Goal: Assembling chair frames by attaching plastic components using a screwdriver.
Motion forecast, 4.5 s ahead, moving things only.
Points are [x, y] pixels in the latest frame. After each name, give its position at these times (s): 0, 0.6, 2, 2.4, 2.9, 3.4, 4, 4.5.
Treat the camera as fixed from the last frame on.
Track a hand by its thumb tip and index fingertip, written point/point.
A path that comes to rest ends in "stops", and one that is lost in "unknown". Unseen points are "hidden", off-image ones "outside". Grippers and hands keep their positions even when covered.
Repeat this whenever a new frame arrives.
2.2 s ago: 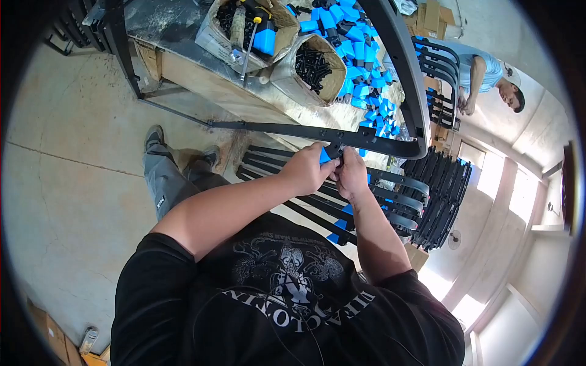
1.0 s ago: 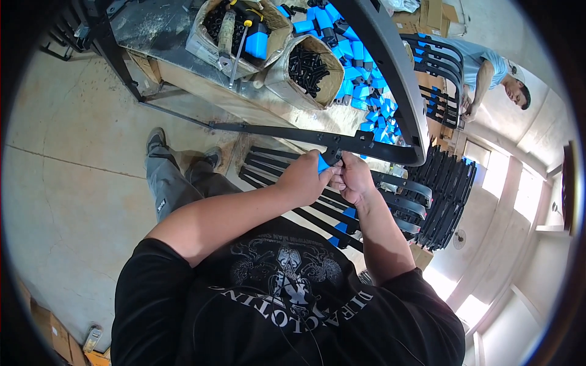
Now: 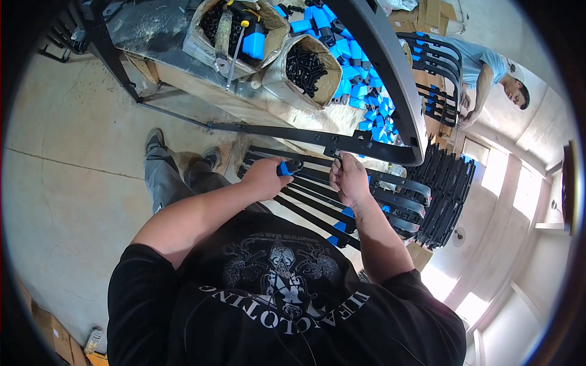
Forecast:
blue and black plastic chair fitting: [288, 167] [277, 167] [350, 140] [353, 133] [401, 157] stops
yellow and black T-handle screwdriver: [239, 48] [239, 48] hidden hidden hidden [249, 141] [275, 158] [281, 153]
left hand: [289, 180]/[282, 165] [279, 178]/[270, 165] [269, 140]/[262, 119] [227, 43]/[214, 30] [227, 18]/[219, 16] [257, 170]/[262, 143] [282, 185]/[304, 152] [265, 157]/[287, 151]
right hand: [342, 152]/[339, 165] [336, 150]/[340, 164] [329, 134]/[325, 140] [337, 128]/[336, 137] [380, 170]/[375, 178] [458, 97]/[445, 106] [421, 67]/[417, 83] [414, 68]/[412, 83]

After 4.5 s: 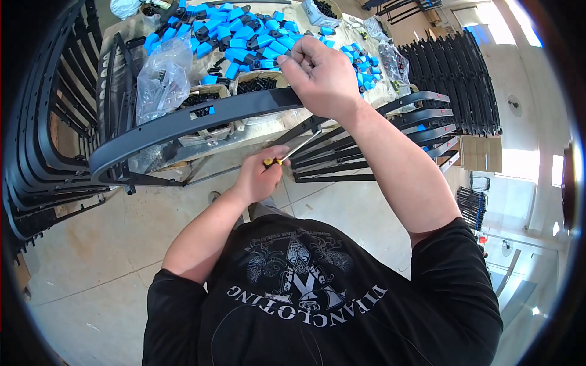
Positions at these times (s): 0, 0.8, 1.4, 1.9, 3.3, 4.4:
yellow and black T-handle screwdriver: [287, 156] [288, 153] [287, 158] [302, 169] [285, 169] [261, 150]
left hand: [274, 167]/[285, 153] [276, 164]/[286, 154] [277, 181]/[278, 173] [303, 197]/[307, 187] [280, 177]/[274, 172] [268, 146]/[264, 137]

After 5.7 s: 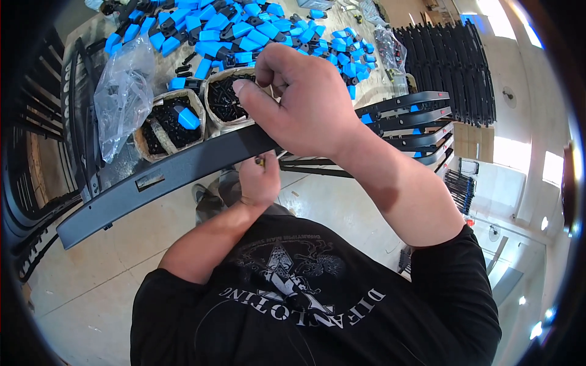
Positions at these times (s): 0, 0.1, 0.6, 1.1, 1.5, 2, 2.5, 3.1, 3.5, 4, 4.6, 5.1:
left hand: [273, 149]/[267, 146] [274, 151]/[270, 149] [264, 132]/[264, 127] [278, 142]/[274, 138] [260, 143]/[263, 140] [227, 174]/[224, 168] [247, 166]/[247, 158] [272, 160]/[273, 152] [274, 134]/[274, 135] [271, 160]/[271, 156] [267, 129]/[262, 129] [250, 122]/[255, 129]
right hand: [243, 90]/[269, 87] [241, 92]/[269, 88] [242, 94]/[270, 90] [244, 91]/[270, 88] [246, 92]/[272, 91] [254, 84]/[277, 87] [255, 88]/[285, 92] [257, 89]/[284, 91] [249, 95]/[274, 89] [246, 95]/[276, 90] [245, 101]/[272, 100] [244, 101]/[272, 95]

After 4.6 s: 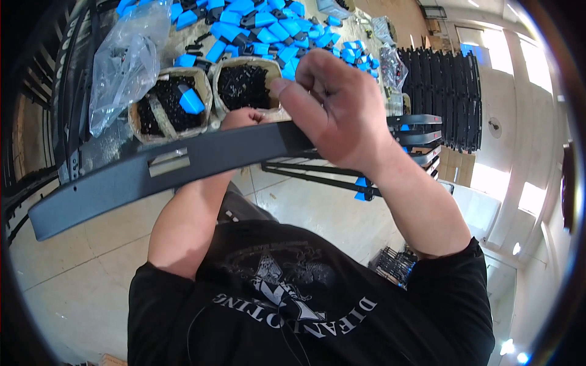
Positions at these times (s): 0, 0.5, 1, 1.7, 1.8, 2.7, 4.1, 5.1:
yellow and black T-handle screwdriver: hidden hidden [286, 155] [288, 148] [284, 155] [198, 218] [206, 117] [235, 124]
left hand: [270, 126]/[264, 125] [257, 115]/[262, 124] [275, 167]/[277, 157] [289, 147]/[279, 141] [283, 164]/[274, 152] [188, 218]/[183, 217] [200, 126]/[178, 117] [319, 192]/[328, 174]
right hand: [285, 90]/[310, 96] [284, 90]/[309, 91] [286, 76]/[315, 84] [286, 77]/[316, 84] [277, 82]/[307, 82] [282, 74]/[307, 79] [325, 173]/[324, 182] [331, 150]/[305, 163]

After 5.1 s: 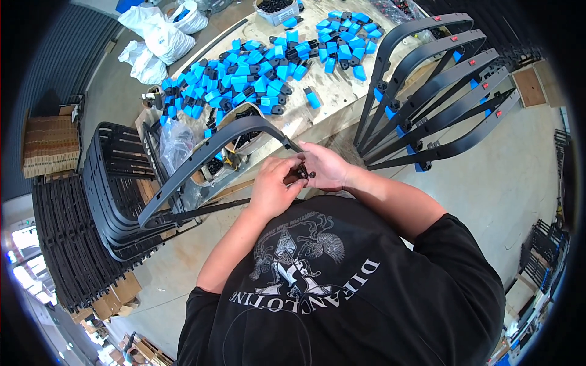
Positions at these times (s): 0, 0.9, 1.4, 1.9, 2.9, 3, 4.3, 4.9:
blue and black plastic chair fitting: [311, 98] [311, 99] [319, 130] [294, 159] stops
small black bolt: [300, 171] [283, 176] [277, 178] [280, 153] [282, 153] stops
left hand: [302, 183]/[300, 165] [283, 181]/[282, 179] [272, 181]/[274, 180] [274, 156]/[276, 154] [275, 153]/[279, 151] [275, 153]/[278, 151] [283, 154]/[282, 150] [278, 148]/[284, 158]
right hand: [300, 142]/[283, 164] [312, 109]/[324, 106] [319, 129]/[315, 136] [291, 173]/[305, 158] [293, 164]/[296, 154] [293, 164]/[295, 153] [293, 158]/[295, 153] [292, 158]/[295, 152]

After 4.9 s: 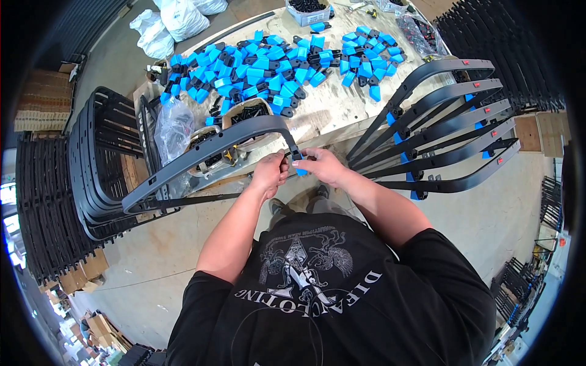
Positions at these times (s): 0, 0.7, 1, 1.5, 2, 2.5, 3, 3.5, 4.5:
blue and black plastic chair fitting: [299, 164] [298, 164] [297, 162] [298, 163] [299, 165] [299, 166] [299, 166] [297, 166] [302, 194]
small black bolt: [287, 155] [285, 155] [284, 154] [283, 155] [286, 156] [282, 155] [283, 156] [266, 160] hidden
left hand: [282, 151]/[286, 163] [285, 159]/[282, 155] [283, 158]/[281, 154] [285, 159]/[284, 156] [281, 158]/[285, 157] [281, 155]/[281, 150] [278, 152]/[284, 162] [265, 163]/[267, 162] [293, 170]/[302, 170]
right hand: [295, 164]/[297, 158] [293, 164]/[295, 158] [292, 164]/[294, 159] [293, 163]/[294, 159] [292, 164]/[294, 158] [293, 163]/[295, 160] [293, 163]/[295, 160] [291, 164]/[294, 160] [303, 178]/[302, 169]

